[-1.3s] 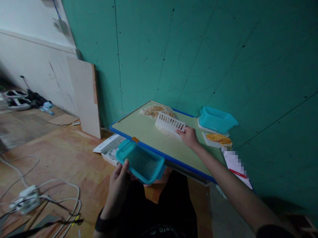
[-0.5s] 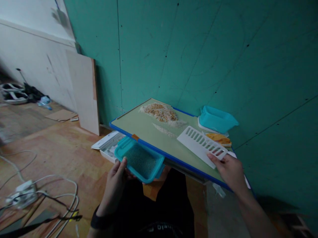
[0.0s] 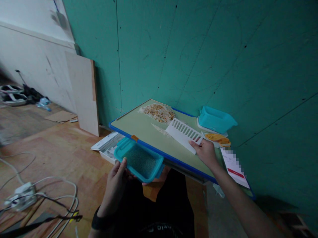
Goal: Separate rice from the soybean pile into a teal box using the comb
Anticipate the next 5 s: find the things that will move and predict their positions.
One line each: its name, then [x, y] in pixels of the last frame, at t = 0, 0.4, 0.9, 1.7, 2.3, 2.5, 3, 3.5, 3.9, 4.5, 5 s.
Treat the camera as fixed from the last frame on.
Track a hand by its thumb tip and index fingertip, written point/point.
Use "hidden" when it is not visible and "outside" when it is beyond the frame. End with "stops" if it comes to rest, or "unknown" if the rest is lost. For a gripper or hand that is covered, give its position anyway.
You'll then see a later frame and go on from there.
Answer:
white slotted plastic comb: [184, 135] [166, 125] [161, 124] [190, 143] [162, 138] [160, 139] [162, 137] [175, 134] [189, 140] [162, 130] [156, 134]
right hand: [190, 141]/[190, 144] [172, 132]/[172, 134] [169, 130]/[170, 134] [197, 150]/[198, 156] [171, 143]/[171, 147] [169, 144]/[168, 147] [169, 142]/[169, 143] [183, 142]/[182, 144] [195, 147]/[196, 150] [168, 135]/[170, 137] [162, 139]/[163, 139]

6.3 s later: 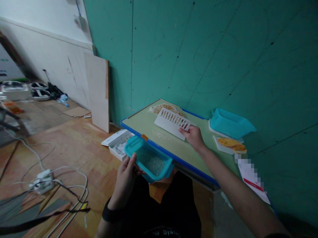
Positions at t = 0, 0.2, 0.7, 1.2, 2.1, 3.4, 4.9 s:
white slotted plastic comb: [172, 123] [172, 126] [160, 134] [164, 131] [164, 133] [182, 139] [178, 126]
right hand: [178, 129]/[178, 130] [177, 132]/[178, 135] [168, 141]/[166, 143] [170, 138]/[170, 139] [173, 138]/[174, 138] [188, 143]/[190, 143] [181, 131]/[183, 132]

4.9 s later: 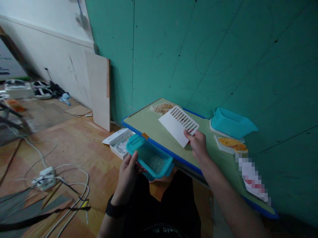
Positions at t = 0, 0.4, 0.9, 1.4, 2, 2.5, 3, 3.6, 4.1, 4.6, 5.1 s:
white slotted plastic comb: [179, 125] [183, 125] [179, 127] [174, 126] [168, 132] [166, 135] [165, 133] [164, 133] [169, 129] [191, 126] [192, 135]
right hand: [182, 130]/[183, 131] [187, 130]/[188, 131] [185, 132]/[186, 136] [180, 132]/[181, 136] [175, 137]/[174, 138] [174, 142]/[174, 144] [172, 136]/[174, 136] [171, 137]/[172, 137] [178, 133]/[179, 133] [195, 130]/[197, 130] [197, 139]/[199, 139]

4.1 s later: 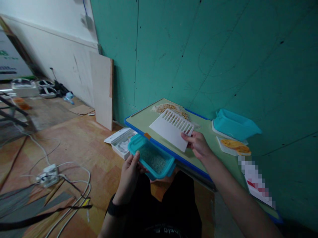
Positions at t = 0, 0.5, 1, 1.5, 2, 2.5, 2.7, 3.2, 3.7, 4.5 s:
white slotted plastic comb: [172, 129] [193, 127] [194, 136] [186, 139] [171, 135] [167, 136] [171, 133] [168, 134] [169, 132] [175, 120]
right hand: [180, 134]/[181, 133] [197, 131]/[200, 131] [199, 140]/[201, 140] [191, 143]/[193, 143] [178, 140]/[179, 140] [175, 140]/[176, 140] [177, 137]/[178, 138] [175, 138]/[176, 138] [178, 136]/[179, 136] [180, 125]/[182, 124]

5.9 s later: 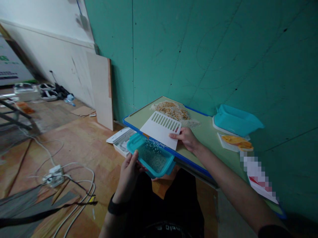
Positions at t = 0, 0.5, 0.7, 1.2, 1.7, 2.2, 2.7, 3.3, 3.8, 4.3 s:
white slotted plastic comb: [162, 130] [163, 130] [162, 130] [177, 117] [216, 123] [213, 127] [207, 130] [188, 124] [170, 120] [189, 122]
right hand: [169, 135]/[170, 134] [169, 136]/[171, 134] [167, 137]/[169, 135] [188, 123]/[188, 124] [218, 126]/[219, 127] [216, 132]/[217, 132] [214, 135]/[213, 135] [195, 130]/[195, 131] [176, 127]/[177, 129] [196, 129]/[195, 131]

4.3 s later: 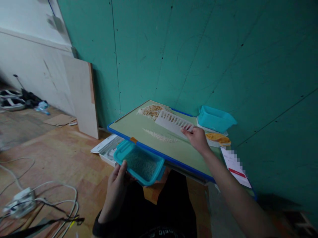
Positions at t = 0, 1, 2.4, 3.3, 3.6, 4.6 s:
teal plastic box: [139, 163] [139, 166] [147, 173] [143, 169] stops
white slotted plastic comb: [174, 124] [187, 145] [190, 148] [188, 146] [175, 139] [160, 139]
left hand: [128, 163]/[128, 167] [127, 166]/[127, 174] [133, 171]/[134, 179] [129, 168]/[131, 175] [129, 165]/[131, 173] [128, 164]/[130, 171]
right hand: [182, 130]/[181, 132] [195, 152]/[195, 157] [196, 152]/[196, 149] [194, 149]/[195, 147] [181, 143]/[182, 142] [167, 142]/[169, 141]

